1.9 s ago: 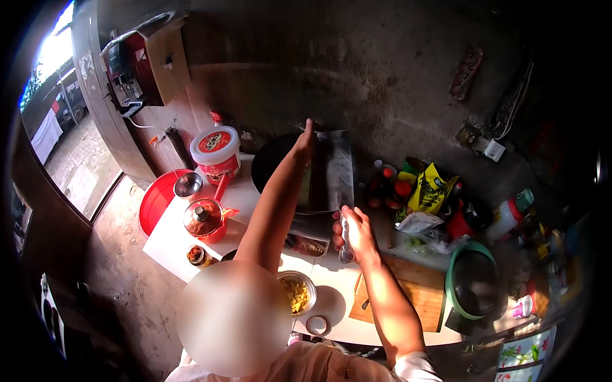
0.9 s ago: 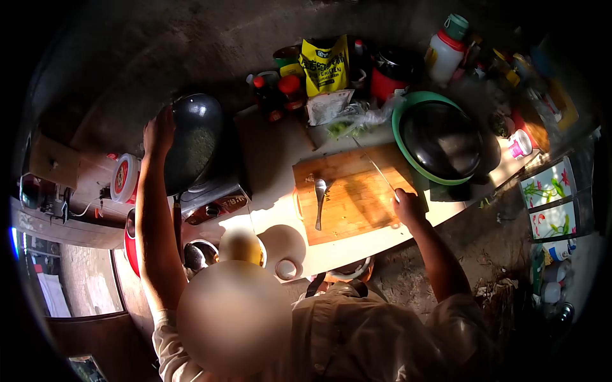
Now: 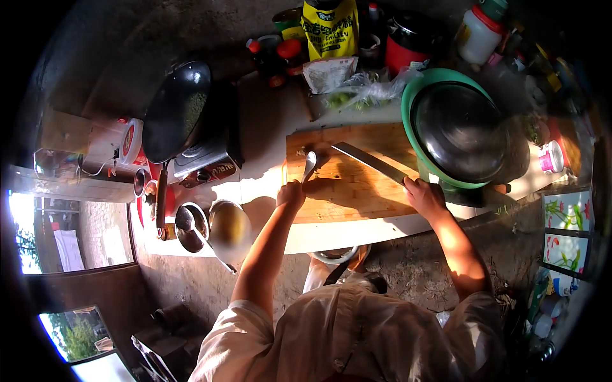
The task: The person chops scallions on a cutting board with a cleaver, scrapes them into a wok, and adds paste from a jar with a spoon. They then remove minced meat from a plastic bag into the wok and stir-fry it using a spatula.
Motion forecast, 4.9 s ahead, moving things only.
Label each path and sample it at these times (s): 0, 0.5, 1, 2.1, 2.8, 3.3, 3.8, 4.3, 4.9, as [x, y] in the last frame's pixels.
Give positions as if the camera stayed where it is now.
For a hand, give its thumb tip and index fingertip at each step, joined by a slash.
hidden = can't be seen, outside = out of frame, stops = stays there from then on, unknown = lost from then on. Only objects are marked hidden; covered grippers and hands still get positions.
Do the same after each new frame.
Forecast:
steel cleaver: [378, 166] [350, 188] [421, 221] [341, 219] [286, 217] [154, 127] [154, 135] [161, 129] [362, 213]
small metal spoon: [308, 170] [305, 147] [312, 164] stops
left hand: [300, 190]/[297, 188] [294, 150]/[294, 148] [310, 174]/[307, 164] [328, 206]/[302, 180] [284, 180]/[263, 156] [124, 101]/[143, 99] [110, 111]/[120, 99] [152, 120]/[150, 102] [278, 197]/[274, 187]
right hand: [407, 188]/[408, 182] [385, 201]/[382, 191] [424, 251]/[424, 256] [350, 244]/[349, 249] [288, 239]/[288, 244] [144, 153]/[152, 158] [149, 152]/[155, 158] [148, 143]/[157, 148] [366, 251]/[369, 256]

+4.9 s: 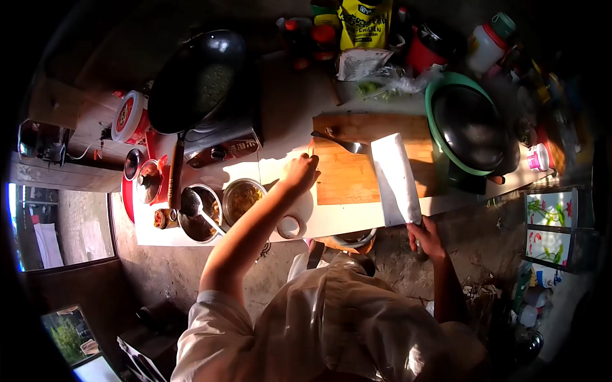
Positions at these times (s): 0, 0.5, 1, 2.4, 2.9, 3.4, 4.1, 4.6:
steel cleaver: [399, 191] [408, 180] [396, 166] stops
long-handled metal spatula: [204, 215] [204, 215] [204, 215] [199, 230] [122, 149] [180, 96] [168, 112] [162, 119]
left hand: [317, 174]/[313, 164] [314, 178]/[310, 181] [181, 87]/[181, 74] [184, 284]/[183, 283] [158, 264]/[159, 263] [156, 266]/[158, 266] [161, 260]/[161, 260] [158, 259]/[158, 259]
right hand: [409, 224]/[411, 229] [408, 201]/[405, 207] [359, 169]/[366, 172] [227, 259]/[234, 260] [138, 214]/[141, 207] [164, 110]/[167, 104] [142, 110]/[148, 105] [140, 123]/[146, 119]

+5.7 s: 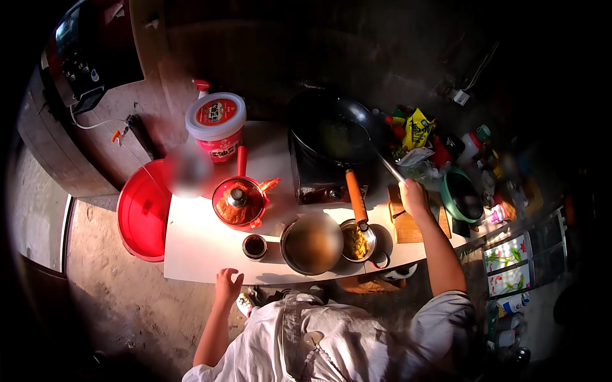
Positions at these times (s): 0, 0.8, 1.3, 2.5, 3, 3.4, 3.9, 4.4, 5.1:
small metal spoon: [398, 215] [398, 215] [398, 215] [420, 197] [280, 221] [260, 212] [277, 175] [291, 146] [286, 151]
long-handled metal spatula: [377, 153] [324, 255] stops
glass jar of dark paste: [254, 246] [253, 247] [251, 249] [319, 244] [272, 232] [250, 218] [259, 181] [274, 157] [268, 164]
left hand: [242, 277]/[235, 273] [267, 259]/[244, 240] [254, 255]/[241, 246] [330, 255]/[312, 226] [270, 246]/[264, 208] [246, 233]/[243, 194] [259, 200]/[253, 162] [270, 174]/[269, 141] [263, 180]/[264, 145]
right hand: [402, 182]/[406, 186] [348, 288]/[352, 293] [366, 258]/[361, 267] [422, 216]/[419, 216] [301, 233]/[297, 221] [271, 222]/[276, 226] [299, 181]/[298, 188] [311, 156]/[312, 161] [312, 159]/[310, 165]

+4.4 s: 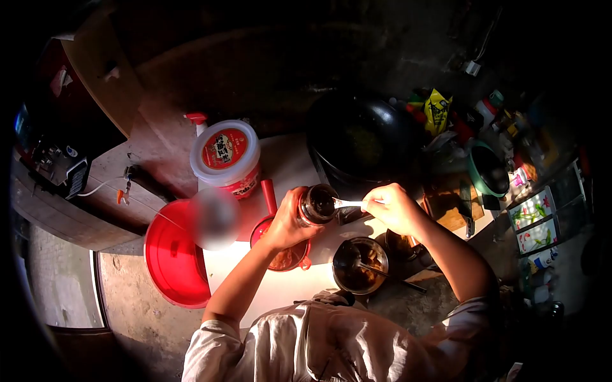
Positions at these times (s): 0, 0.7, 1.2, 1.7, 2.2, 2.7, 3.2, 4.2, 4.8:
small metal spoon: [342, 202] [340, 213] [354, 195] [374, 141] [369, 136] [327, 222] [279, 318] [239, 278] [239, 278]
long-handled metal spatula: [375, 270] [375, 270] [375, 270] [375, 270] [375, 270] [375, 270] [372, 268] [366, 262] [391, 145]
glass jar of dark paste: [317, 205] [312, 214] [323, 198] [293, 200] [287, 217] [284, 248] [270, 303] [246, 288] [246, 289]
left hand: [319, 228]/[308, 190] [312, 236]/[303, 196] [328, 220]/[315, 184] [307, 222]/[288, 193] [303, 239]/[281, 206] [299, 263]/[276, 230] [286, 308]/[259, 283] [258, 290]/[234, 285] [268, 317]/[238, 317]
right hand: [367, 206]/[367, 209] [369, 212]/[367, 217] [387, 197]/[387, 206] [389, 145]/[388, 145] [383, 147]/[384, 145] [376, 230]/[369, 235] [306, 310]/[317, 290] [420, 300]/[424, 298] [412, 170]/[415, 168]

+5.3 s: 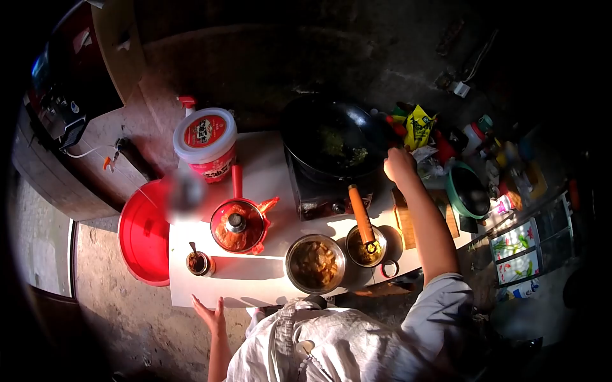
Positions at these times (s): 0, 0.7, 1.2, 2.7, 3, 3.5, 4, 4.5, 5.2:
long-handled metal spatula: [371, 153] [347, 146] [346, 139] [368, 125] [370, 151] [368, 154] [370, 159] [372, 162] [363, 144]
left hand: [220, 299]/[191, 294] [231, 301]/[204, 292] [240, 302]/[228, 296] [241, 300]/[233, 297] [239, 302]/[231, 299] [239, 303]/[230, 300] [236, 304]/[229, 302] [231, 327]/[236, 334] [233, 332]/[236, 339]
right hand: [387, 160]/[392, 158] [369, 158]/[372, 154] [371, 152]/[377, 152] [395, 141]/[399, 141] [406, 158]/[409, 161] [395, 160]/[397, 165] [397, 161]/[401, 166] [406, 161]/[408, 167] [388, 153]/[394, 152]

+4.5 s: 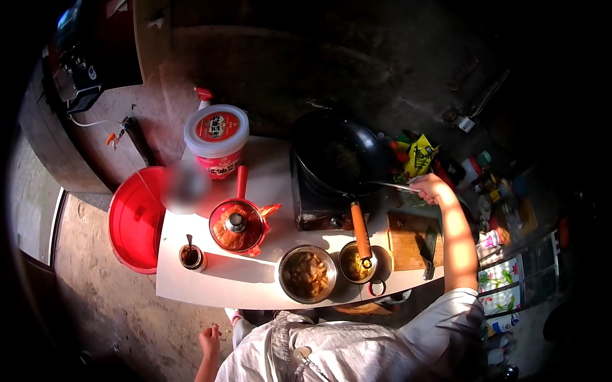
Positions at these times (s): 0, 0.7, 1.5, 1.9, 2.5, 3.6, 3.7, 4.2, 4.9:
long-handled metal spatula: [378, 182] [371, 164] [365, 176] [369, 182] [360, 172] [368, 174] [367, 160] [367, 161] [364, 154]
right hand: [409, 185]/[411, 191] [393, 176]/[399, 176] [392, 181]/[392, 188] [401, 186]/[404, 192] [393, 180]/[396, 181] [404, 175]/[404, 174] [393, 169]/[393, 166] [389, 164]/[390, 162] [388, 158]/[390, 155]

